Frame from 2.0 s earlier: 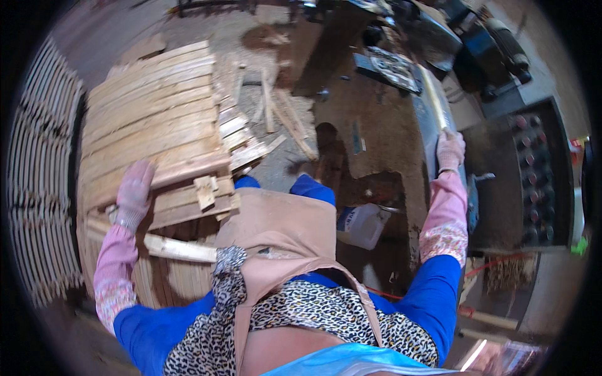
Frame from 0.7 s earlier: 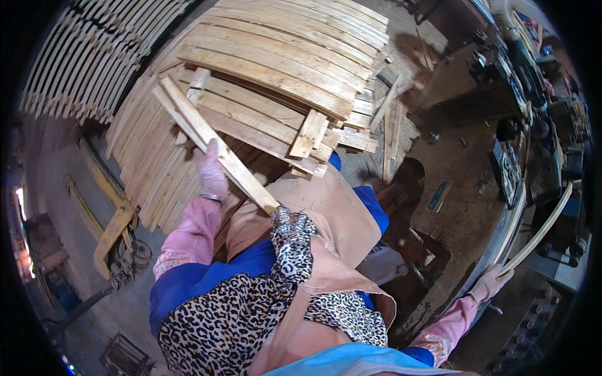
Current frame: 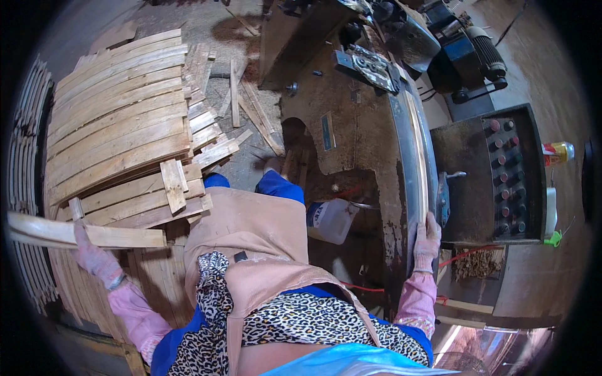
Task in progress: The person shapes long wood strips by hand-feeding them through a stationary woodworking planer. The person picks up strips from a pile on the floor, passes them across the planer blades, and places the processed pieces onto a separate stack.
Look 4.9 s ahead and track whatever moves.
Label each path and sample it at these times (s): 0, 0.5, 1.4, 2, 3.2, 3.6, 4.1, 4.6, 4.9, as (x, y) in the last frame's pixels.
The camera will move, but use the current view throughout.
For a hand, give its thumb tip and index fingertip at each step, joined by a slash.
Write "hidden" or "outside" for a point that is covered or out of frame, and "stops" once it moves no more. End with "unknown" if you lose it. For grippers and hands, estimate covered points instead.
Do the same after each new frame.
pair of curved wood strips: (419, 150) (411, 115) hidden hidden hidden hidden hidden hidden hidden
pair of curved wood strips: (85, 235) (159, 89) (431, 100) (416, 148) hidden hidden hidden hidden hidden
pair of curved wood strips: (118, 169) (118, 169) (118, 169) (120, 164) (421, 161) (423, 118) (432, 68) (422, 158) (413, 116)
pair of curved wood strips: hidden hidden (119, 147) (119, 147) (119, 147) (119, 147) (119, 147) (119, 147) (132, 132)
left hand: (79, 223)/(84, 223) (166, 66)/(163, 67) (116, 180)/(104, 147) (106, 180)/(105, 146) (159, 119)/(151, 90) (128, 158)/(116, 120) (115, 158)/(115, 118) (115, 157)/(121, 126) (124, 143)/(132, 114)
right hand: (422, 224)/(431, 214) (379, 119)/(381, 106) (422, 152)/(437, 141) (417, 232)/(426, 222) (415, 240)/(431, 226) (425, 174)/(438, 164) (422, 115)/(431, 111) (419, 228)/(428, 219) (420, 157)/(428, 149)

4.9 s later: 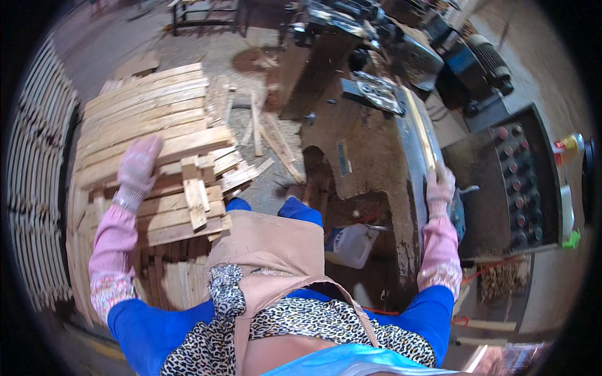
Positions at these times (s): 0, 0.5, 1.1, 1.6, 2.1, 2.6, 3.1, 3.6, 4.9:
pair of curved wood strips: (420, 130) (412, 103) hidden hidden hidden hidden hidden hidden hidden
pair of curved wood strips: (158, 155) (317, 101) (435, 101) (429, 162) (422, 128) (416, 105) hidden hidden hidden
pair of curved wood strips: hidden (140, 146) (140, 146) (140, 146) (154, 154) (346, 90) (442, 132) (424, 156) hidden
pair of curved wood strips: hidden (140, 159) (140, 159) (140, 159) (154, 170) (312, 103) (265, 134) (229, 134) (435, 174)
left hand: (151, 165)/(158, 140) (294, 107)/(318, 81) (118, 163)/(122, 167) (127, 147)/(134, 147) (139, 154)/(143, 158) (322, 85)/(317, 82) (271, 118)/(270, 118) (219, 115)/(229, 118) (152, 123)/(146, 135)
right hand: (432, 171)/(439, 162) (371, 176)/(383, 143) (432, 159)/(448, 149) (435, 238)/(443, 227) (428, 155)/(436, 146) (384, 178)/(397, 143) (436, 198)/(451, 186) (433, 230)/(441, 218) (432, 250)/(447, 234)

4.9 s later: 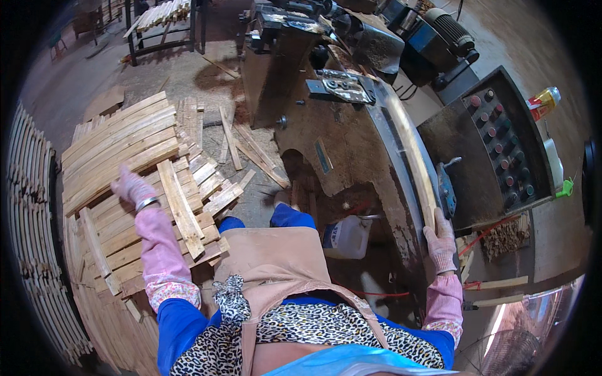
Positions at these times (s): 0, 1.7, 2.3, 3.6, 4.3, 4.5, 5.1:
pair of curved wood strips: (414, 155) (383, 96) hidden hidden hidden hidden hidden
pair of curved wood strips: (120, 175) (274, 87) (414, 70) (388, 110) hidden hidden hidden
pair of curved wood strips: hidden (112, 170) (112, 170) (253, 91) (429, 112) (417, 82) (410, 153)
left hand: (125, 163)/(122, 177) (281, 132)/(269, 117) (168, 167)/(149, 154) (252, 95)/(224, 72) (149, 210)/(128, 206) (139, 211)/(118, 209) (110, 211)/(111, 213)
right hand: (426, 228)/(437, 210) (332, 164)/(336, 129) (409, 125)/(424, 113) (302, 196)/(298, 154) (425, 183)/(439, 168) (417, 145)/(428, 132) (428, 218)/(434, 204)

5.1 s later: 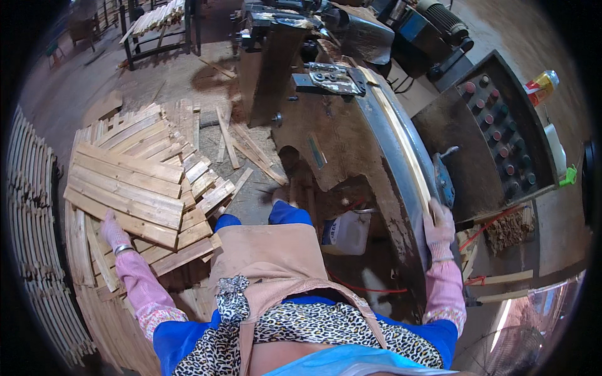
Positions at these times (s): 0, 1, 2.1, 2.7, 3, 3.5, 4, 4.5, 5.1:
pair of curved wood strips: (119, 219) (387, 109) (403, 145) (373, 103) hidden hidden hidden hidden hidden
pair of curved wood strips: (122, 202) (122, 202) (127, 208) (163, 145) (325, 90) (390, 80) (396, 129) (391, 105) hidden
pair of curved wood strips: (125, 188) (125, 188) (125, 188) (125, 188) (125, 188) (125, 188) (127, 195) (131, 192) (368, 90)
left hand: (110, 210)/(111, 212) (292, 125)/(287, 114) (107, 195)/(113, 197) (141, 126)/(141, 126) (268, 91)/(259, 83) (178, 158)/(174, 152) (114, 184)/(111, 190) (111, 190)/(114, 187) (297, 112)/(294, 102)
right hand: (427, 213)/(433, 199) (406, 208)/(420, 183) (428, 214)/(434, 201) (286, 175)/(280, 136) (378, 184)/(390, 151) (410, 151)/(424, 133) (422, 200)/(430, 185) (396, 137)/(401, 127) (393, 185)/(409, 158)

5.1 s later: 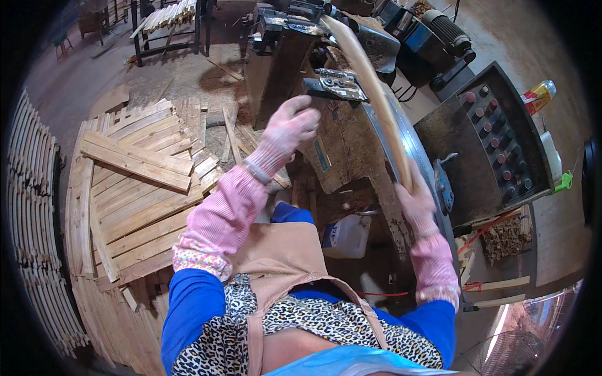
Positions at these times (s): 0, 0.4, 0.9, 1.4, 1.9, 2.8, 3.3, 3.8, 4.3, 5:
pair of curved wood strips: (374, 94) (420, 108) (400, 133) (391, 113) (374, 89) hidden hidden hidden hidden hidden
pair of curved wood strips: (134, 167) (134, 167) (133, 170) (138, 170) (284, 73) (392, 88) (388, 120) (372, 97) hidden hidden
pair of curved wood strips: (138, 153) (138, 153) (138, 153) (138, 153) (138, 153) (138, 153) (129, 162) (204, 106) (417, 165) (405, 143)
pair of narrow wood strips: (92, 221) (92, 221) (92, 221) (92, 221) (92, 221) (92, 221) (92, 221) (92, 221) (92, 221) (90, 180)
left hand: (308, 112)/(305, 103) (236, 153)/(233, 148) (122, 163)/(111, 174) (129, 160)/(130, 163) (278, 100)/(271, 90) (169, 127)/(145, 134) (110, 153)/(107, 162) (218, 98)/(217, 98) (89, 209)/(73, 208) (96, 220)/(86, 214)
right hand: (396, 185)/(410, 160) (420, 167)/(433, 154) (418, 195)/(425, 181) (411, 151)/(417, 138) (344, 163)/(352, 132) (408, 152)/(413, 139) (409, 169)/(416, 153) (288, 174)/(287, 137) (430, 234)/(442, 216) (423, 206)/(429, 195)

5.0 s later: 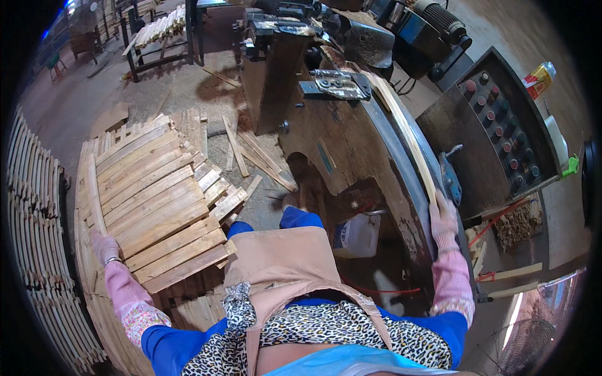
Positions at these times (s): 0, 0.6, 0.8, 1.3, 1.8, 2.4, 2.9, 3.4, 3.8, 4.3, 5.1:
pair of curved wood strips: (409, 139) (393, 108) (386, 108) hidden hidden hidden hidden hidden hidden hidden hidden
pair of narrow wood strips: (95, 202) (117, 163) (176, 138) (415, 154) (391, 69) (409, 141) (382, 123) hidden hidden hidden hidden
pair of reddish wood strips: (186, 269) (186, 269) (186, 269) (186, 269) (186, 269) (175, 279) (179, 228) (411, 144) (396, 76) (412, 142) (372, 103)
pair of curved wood strips: (179, 256) (179, 256) (179, 256) (179, 256) (179, 256) (179, 256) (179, 256) (179, 256) (179, 256) (169, 266) (209, 158)
left hand: (105, 238)/(95, 233) (131, 164)/(127, 156) (197, 134)/(189, 123) (311, 176)/(309, 162) (221, 255)/(217, 249) (177, 273)/(174, 269) (207, 224)/(200, 210) (272, 201)/(270, 193) (235, 239)/(230, 232) (162, 269)/(170, 263) (241, 173)/(241, 162)
right hand: (431, 202)/(436, 190) (406, 140)/(411, 132) (331, 152)/(331, 127) (427, 233)/(438, 208) (406, 123)/(413, 111) (439, 204)/(440, 197) (336, 166)/(328, 150) (431, 218)/(442, 196) (409, 124)/(414, 112) (438, 204)/(442, 193) (312, 196)/(299, 164)

